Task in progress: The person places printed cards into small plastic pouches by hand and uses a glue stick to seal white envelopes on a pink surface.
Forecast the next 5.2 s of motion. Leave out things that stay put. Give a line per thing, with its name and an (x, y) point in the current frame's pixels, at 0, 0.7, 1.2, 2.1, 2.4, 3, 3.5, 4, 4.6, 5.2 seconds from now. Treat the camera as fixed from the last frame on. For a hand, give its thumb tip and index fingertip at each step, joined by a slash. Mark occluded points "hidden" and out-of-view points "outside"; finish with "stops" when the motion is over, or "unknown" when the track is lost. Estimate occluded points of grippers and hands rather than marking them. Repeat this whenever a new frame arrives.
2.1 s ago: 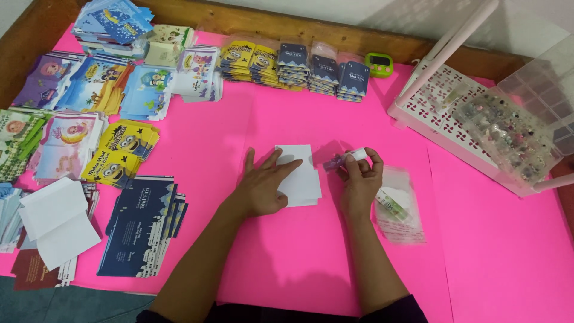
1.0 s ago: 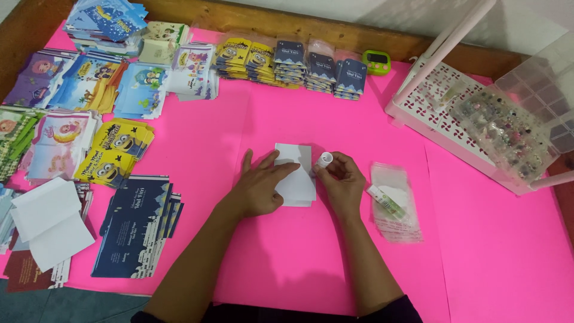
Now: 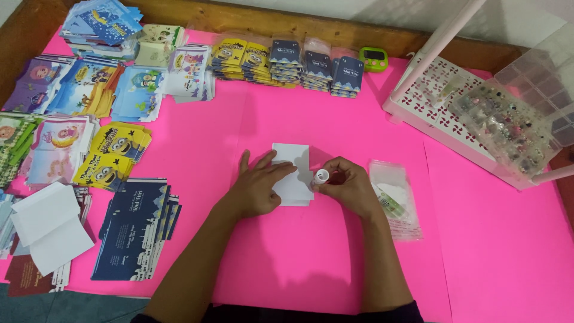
purple glue stick: (319, 179) (310, 185) (286, 196) (296, 193) (304, 192) (340, 159) (346, 145) (343, 152) (338, 161) (339, 160)
left hand: (272, 196)/(295, 169) (271, 196)/(292, 161) (269, 192)/(286, 149) (270, 188)/(287, 153) (268, 188)/(286, 153) (292, 215)/(294, 161) (288, 204)/(294, 171) (286, 196)/(286, 191) (292, 196)/(300, 190) (293, 198)/(298, 169)
right hand: (313, 190)/(321, 173) (303, 195)/(312, 176) (281, 208)/(287, 190) (290, 205)/(294, 186) (298, 205)/(301, 186) (344, 161)/(350, 150) (343, 154)/(362, 139) (336, 164)/(360, 140) (329, 173)/(346, 146) (311, 180)/(318, 175)

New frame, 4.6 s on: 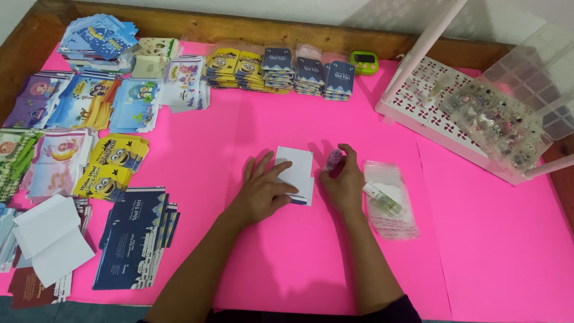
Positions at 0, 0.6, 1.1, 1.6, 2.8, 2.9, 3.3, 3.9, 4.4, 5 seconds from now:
left hand: (288, 199)/(296, 193) (289, 200)/(293, 172) (288, 199)/(287, 158) (269, 196)/(272, 160) (291, 198)/(291, 200) (291, 198)/(291, 199) (294, 201)/(282, 192) (295, 197)/(285, 190) (282, 194)/(279, 195) (279, 194)/(290, 194)
right hand: (324, 174)/(339, 148) (306, 183)/(312, 177) (296, 205)/(309, 201) (304, 205)/(310, 198) (313, 202)/(307, 195) (313, 200)/(307, 190) (303, 192)/(301, 184) (303, 189)/(301, 182) (303, 188)/(302, 186) (301, 186)/(304, 185)

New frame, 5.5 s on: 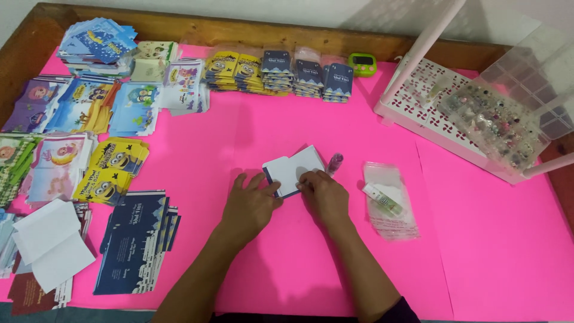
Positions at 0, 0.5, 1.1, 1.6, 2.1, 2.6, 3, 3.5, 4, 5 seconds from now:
navy printed envelope with white inside: (294, 171) (294, 171) (285, 174) (280, 172) (281, 174) (274, 175) (269, 178) stops
left hand: (271, 203)/(280, 201) (285, 197)/(283, 191) (266, 195)/(276, 171) (269, 193)/(274, 169) (282, 187)/(278, 160) (269, 192)/(269, 158) (249, 162)/(251, 149) (260, 179)/(260, 151) (258, 176)/(263, 154) (256, 175)/(266, 157)
right hand: (302, 187)/(302, 183) (303, 186)/(304, 182) (300, 193)/(319, 180) (290, 195)/(306, 172) (298, 191)/(313, 160) (287, 198)/(283, 185) (281, 200)/(278, 191) (270, 210)/(269, 196) (280, 196)/(277, 186) (280, 193)/(281, 171)

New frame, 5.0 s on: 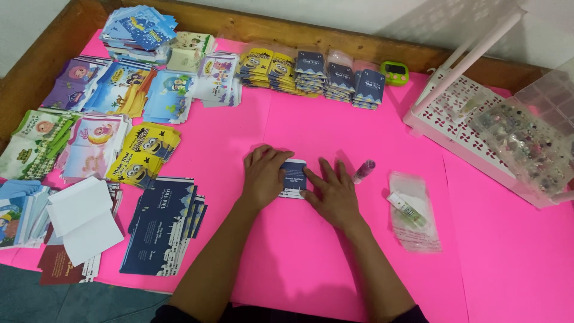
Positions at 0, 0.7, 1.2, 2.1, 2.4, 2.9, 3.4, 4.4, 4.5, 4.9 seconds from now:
small clear plastic pouch: hidden hidden hidden hidden (403, 208) (413, 204) (458, 190) (333, 182) (331, 182) (325, 188)
left hand: (281, 171)/(292, 155) (296, 198)/(297, 159) (294, 193)/(303, 171) (293, 192)/(289, 162) (292, 192)/(289, 162) (293, 192)/(289, 163) (292, 192)/(289, 163) (310, 193)/(323, 177) (312, 197)/(317, 178) (307, 190)/(308, 183)
right hand: (303, 192)/(306, 170) (301, 195)/(305, 169) (302, 194)/(309, 165) (445, 173)/(445, 174) (403, 195)/(425, 190) (428, 187)/(438, 188) (482, 186)/(506, 184) (375, 185)/(382, 178) (372, 184)/(385, 176) (344, 184)/(352, 180)

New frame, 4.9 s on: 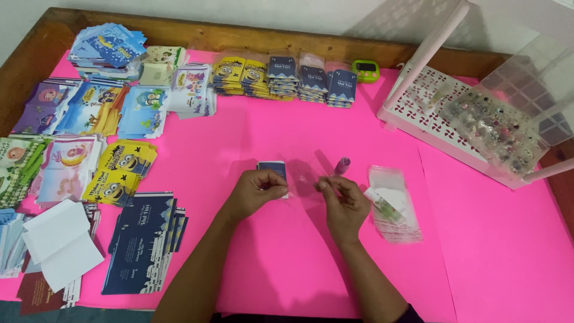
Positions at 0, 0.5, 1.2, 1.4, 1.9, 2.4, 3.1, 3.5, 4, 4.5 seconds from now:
navy printed envelope with white inside: (273, 176) (273, 176) (273, 176) (274, 179) (271, 181) (269, 182) (264, 188) (260, 172) (264, 179) (282, 202)
small clear plastic pouch: (303, 188) (296, 201) (293, 207) (298, 208) (296, 207) (301, 197) (284, 211) (286, 214) (284, 213) (297, 198)
left hand: (287, 192)/(287, 185) (281, 191)/(284, 185) (284, 189)/(280, 187) (269, 172)/(274, 160) (278, 187)/(274, 161) (271, 183)/(266, 157) (264, 178)/(260, 171) (252, 162)/(245, 143) (258, 164)/(262, 160) (294, 195)/(293, 183)
right hand: (320, 183)/(327, 179) (368, 184)/(304, 189) (294, 191)/(293, 186) (296, 189)/(297, 185) (299, 190)/(295, 185) (307, 188)/(317, 169) (280, 229)/(275, 210) (273, 235)/(269, 211) (271, 223)/(272, 214) (302, 187)/(304, 178)

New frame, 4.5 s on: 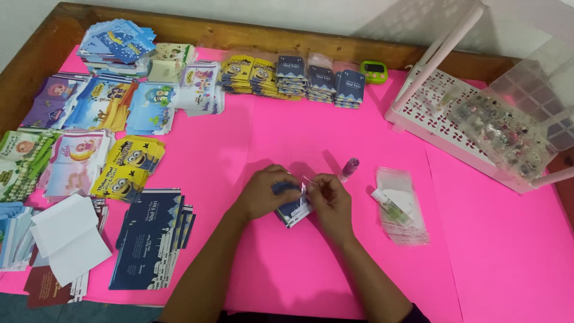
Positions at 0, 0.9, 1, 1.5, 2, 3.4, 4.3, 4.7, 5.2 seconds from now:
navy printed envelope with white inside: (290, 204) (285, 210) (283, 212) (278, 206) (278, 177) (294, 192) (267, 156) (285, 170) (296, 180)
small clear plastic pouch: (302, 199) (310, 200) (310, 215) (287, 215) (290, 197) (302, 194) (313, 200) (310, 212) (319, 207)
left hand: (299, 196)/(298, 184) (293, 197)/(293, 196) (292, 200)/(290, 199) (286, 191)/(285, 194) (273, 166)/(274, 170) (294, 187)/(294, 184) (256, 158)/(250, 141) (273, 170)/(270, 156) (286, 180)/(289, 162)
right hand: (308, 188)/(310, 180) (334, 176)/(313, 170) (340, 170)/(307, 169) (314, 203)/(303, 179) (305, 213)/(302, 186) (314, 193)/(317, 180) (311, 193)/(313, 184) (305, 204)/(303, 193) (310, 194)/(307, 192)

